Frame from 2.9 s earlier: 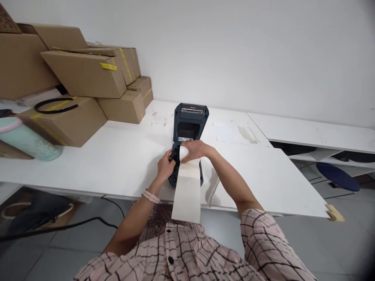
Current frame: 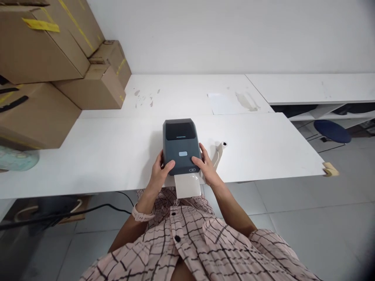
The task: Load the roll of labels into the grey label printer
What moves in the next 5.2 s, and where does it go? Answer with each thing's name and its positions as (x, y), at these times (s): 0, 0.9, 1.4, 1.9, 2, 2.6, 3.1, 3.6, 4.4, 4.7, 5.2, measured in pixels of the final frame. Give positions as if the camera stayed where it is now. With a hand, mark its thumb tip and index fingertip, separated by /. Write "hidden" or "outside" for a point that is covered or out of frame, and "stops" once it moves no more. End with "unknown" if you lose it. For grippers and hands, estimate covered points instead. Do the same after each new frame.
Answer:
grey label printer: (181, 147) (181, 147) (180, 144) (181, 146) (181, 147) (181, 141) (179, 131) (180, 127) (180, 132) stops
wide white label roll: (187, 185) (187, 186) (185, 187) (185, 187) (185, 187) (185, 187) (185, 187) (177, 143) (209, 127) (208, 130) (208, 130)
left hand: (173, 159)/(167, 147) (184, 181)/(175, 190) (166, 169)/(160, 157) (172, 169)/(161, 151) (170, 169)/(162, 151) (159, 145)/(157, 132) (169, 146)/(165, 139) stops
right hand: (192, 155)/(199, 143) (192, 155)/(197, 141) (177, 164)/(175, 160) (195, 169)/(201, 152) (196, 168)/(201, 152) (202, 139)/(204, 116) (182, 87)/(194, 64) (177, 147)/(166, 127) (207, 128)/(207, 109) (216, 135)/(216, 115) (224, 147)/(214, 139)

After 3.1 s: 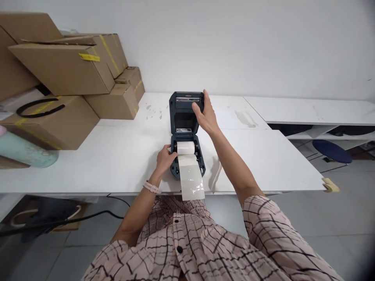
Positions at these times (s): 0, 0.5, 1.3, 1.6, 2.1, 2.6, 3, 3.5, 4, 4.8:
wide white label roll: (186, 148) (185, 149) (213, 137) (212, 140) stops
narrow white label roll: (216, 173) (216, 173) (216, 173) (216, 173) (231, 150) (183, 152) (184, 153) stops
left hand: (176, 153)/(173, 147) (173, 154)/(174, 147) (173, 154)/(173, 147) (173, 154)/(172, 147) (174, 154)/(173, 146) (174, 154)/(173, 147) (175, 154)/(173, 147) (178, 153)/(174, 144) (180, 152)/(174, 143) (185, 165)/(173, 153)
right hand: (192, 104)/(202, 88) (183, 155)/(175, 136) (211, 139)/(211, 123) (219, 145)/(219, 128) (226, 154)/(217, 148) (182, 155)/(178, 150) (186, 177)/(180, 168) (192, 177)/(181, 172) (193, 179)/(183, 172) (208, 172)/(201, 147)

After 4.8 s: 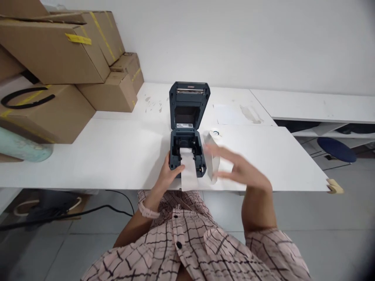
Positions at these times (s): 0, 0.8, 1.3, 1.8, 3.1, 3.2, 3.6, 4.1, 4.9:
grey label printer: (187, 136) (188, 150) (188, 149) (188, 150) (191, 148) (191, 146) (187, 135) (188, 134) (186, 137)
narrow white label roll: (186, 151) (189, 183) (189, 183) (190, 184) (187, 152) (187, 152) (187, 152) (187, 154) (233, 145)
left hand: (185, 163)/(172, 150) (179, 173)/(168, 158) (182, 161)/(175, 150) (186, 177)/(182, 194) (169, 156)/(169, 142) (165, 145)/(167, 133) (178, 149)/(171, 138) (173, 150)/(175, 138) (174, 150)/(171, 138)
right hand: (210, 174)/(203, 147) (201, 155)/(200, 144) (199, 159)/(205, 146) (200, 159)/(202, 146) (206, 166)/(216, 142) (215, 146)/(223, 121) (193, 116)/(195, 101) (183, 156)/(181, 152) (222, 151)/(222, 144)

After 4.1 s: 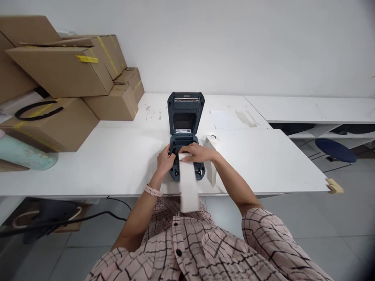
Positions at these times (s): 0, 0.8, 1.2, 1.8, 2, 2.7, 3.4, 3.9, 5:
grey label printer: (186, 139) (184, 142) (184, 142) (185, 142) (186, 135) (186, 140) (186, 139) (185, 139) (186, 154)
wide white label roll: (212, 141) (212, 141) (212, 141) (210, 126) (184, 144) (184, 148) (184, 149) (185, 149) (189, 189)
narrow white label roll: (185, 157) (223, 150) stops
left hand: (173, 155)/(174, 143) (174, 155)/(171, 143) (173, 155)/(171, 143) (173, 155)/(171, 143) (173, 156)/(173, 143) (173, 155)/(174, 143) (182, 167)/(173, 156) (183, 174)/(172, 161) (181, 168)/(171, 156)
right hand: (182, 160)/(180, 157) (220, 154)/(220, 148) (224, 146)/(222, 139) (205, 136)/(201, 125) (186, 154)/(181, 141) (184, 177)/(179, 167) (187, 175)/(181, 168) (204, 91)/(194, 88) (198, 161)/(203, 150)

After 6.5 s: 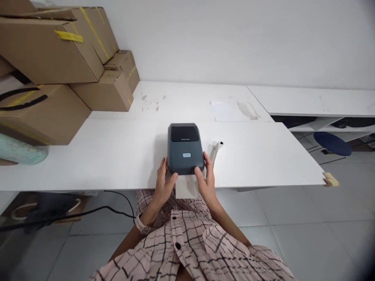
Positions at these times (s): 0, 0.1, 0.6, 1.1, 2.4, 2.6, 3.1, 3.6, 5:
grey label printer: (185, 149) (185, 149) (185, 150) (187, 146) (185, 131) (185, 129) (185, 135) stops
wide white label roll: (187, 187) (187, 187) (187, 187) (187, 187) (181, 145) (184, 141) (212, 132) (209, 134) (209, 134)
narrow white label roll: (220, 145) (220, 145) (220, 145) (220, 145) (220, 145) (220, 145) (220, 145) (220, 145) (184, 151)
left hand: (176, 173)/(166, 158) (174, 171)/(167, 157) (176, 170)/(167, 157) (169, 163)/(167, 147) (171, 150)/(170, 143) (171, 150)/(170, 143) (171, 150)/(170, 143) (171, 150)/(170, 143) (178, 146)/(171, 139)
right hand: (196, 169)/(204, 153) (198, 169)/(204, 153) (202, 166)/(204, 154) (207, 160)/(209, 143) (181, 152)/(169, 131) (187, 150)/(176, 124) (211, 137)/(205, 119) (219, 148)/(217, 135) (191, 177)/(184, 171)

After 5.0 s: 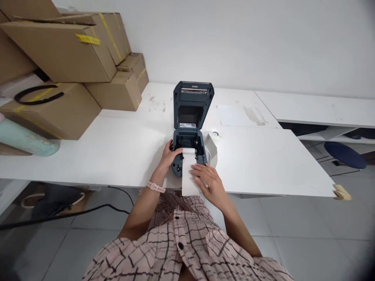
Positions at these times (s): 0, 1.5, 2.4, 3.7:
grey label printer: (190, 135) (190, 149) (191, 150) (191, 134)
narrow white label roll: (189, 151) (190, 186) (189, 184) (188, 151)
left hand: (183, 147)/(176, 139) (182, 157)/(178, 148) (195, 182)/(188, 190) (182, 148)/(174, 137)
right hand: (195, 178)/(188, 172) (202, 161)/(207, 150) (202, 162)/(207, 148) (207, 105)/(216, 86)

